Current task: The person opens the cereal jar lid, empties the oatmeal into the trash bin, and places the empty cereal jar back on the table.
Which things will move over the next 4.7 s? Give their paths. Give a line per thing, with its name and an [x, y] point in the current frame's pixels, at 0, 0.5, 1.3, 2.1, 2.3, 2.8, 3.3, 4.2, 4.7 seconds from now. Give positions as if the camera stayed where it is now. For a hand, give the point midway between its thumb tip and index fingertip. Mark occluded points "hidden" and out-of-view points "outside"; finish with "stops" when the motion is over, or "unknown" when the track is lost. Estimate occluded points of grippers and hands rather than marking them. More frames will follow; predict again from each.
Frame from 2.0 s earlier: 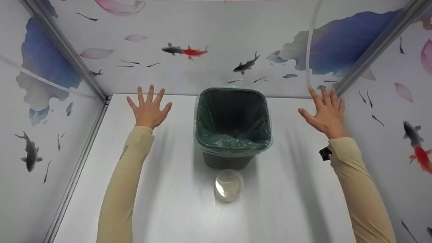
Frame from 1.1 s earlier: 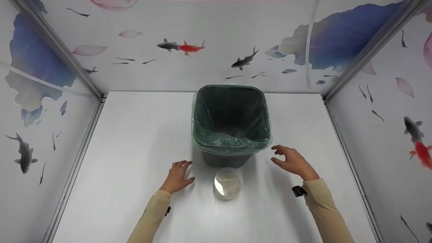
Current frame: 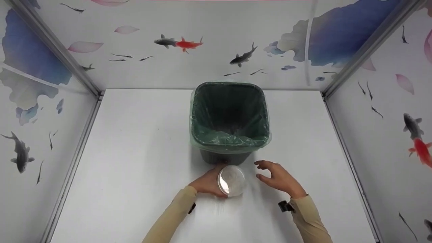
clear plastic cereal jar: [228, 183] [229, 180] [227, 189] [227, 186] [227, 188] [222, 192] [219, 190] [221, 187] [217, 192]
round clear jar lid: [232, 180] [234, 177] [236, 185] [235, 180] [235, 182] [229, 190] [233, 188] [232, 185] [230, 193]
left hand: [232, 182] [234, 179] [239, 186] [238, 179] [237, 181] [234, 188] [231, 190] [230, 188] [229, 193]
right hand: [258, 169] [249, 173] [233, 186] [229, 182] [226, 181] [226, 200] [229, 187] [230, 181] [234, 201]

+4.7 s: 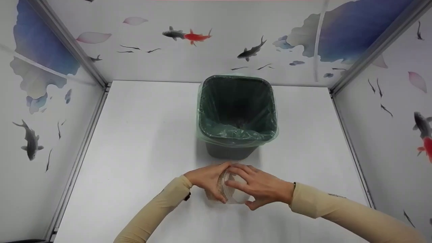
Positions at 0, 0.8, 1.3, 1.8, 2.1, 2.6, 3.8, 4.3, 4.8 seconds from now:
clear plastic cereal jar: [223, 185] [211, 173] [203, 171] [198, 169] [198, 168] [197, 166] [195, 168] [195, 168] [186, 151]
round clear jar lid: [236, 186] [275, 160] [279, 151] [272, 148] stops
left hand: [234, 186] [216, 175] [208, 174] [204, 171] [203, 169] [202, 167] [199, 169] [200, 169] [191, 154]
right hand: [239, 194] [273, 164] [279, 150] [270, 146] [272, 134] [281, 96] [275, 111] stops

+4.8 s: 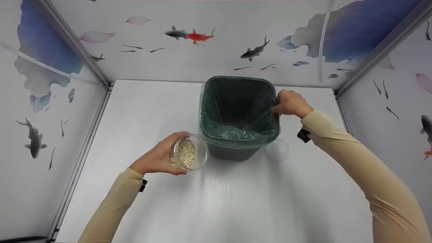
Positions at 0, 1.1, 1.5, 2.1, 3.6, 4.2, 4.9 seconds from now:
clear plastic cereal jar: [187, 153] [182, 107] [188, 96] [190, 92] [196, 81] [203, 84] [210, 83]
left hand: [192, 155] [186, 110] [192, 99] [197, 93] [205, 84] [212, 86] [219, 86]

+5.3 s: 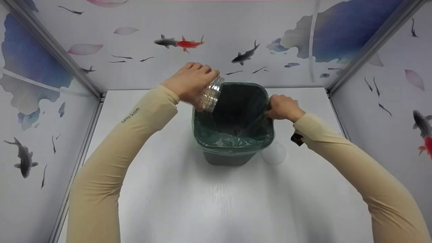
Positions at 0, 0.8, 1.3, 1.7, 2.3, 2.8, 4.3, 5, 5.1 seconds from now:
clear plastic cereal jar: [204, 91] [209, 92] [210, 92] [211, 93] [212, 94] stops
left hand: [214, 94] [218, 96] [219, 97] [219, 99] stops

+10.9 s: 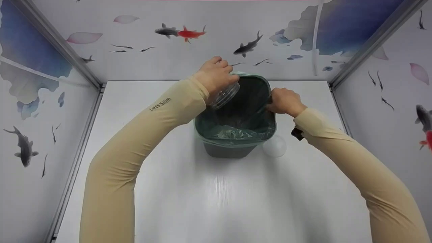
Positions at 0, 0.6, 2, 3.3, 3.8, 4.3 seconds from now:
left hand: [225, 89] [224, 88] [231, 83] [231, 82] [231, 82] [234, 82]

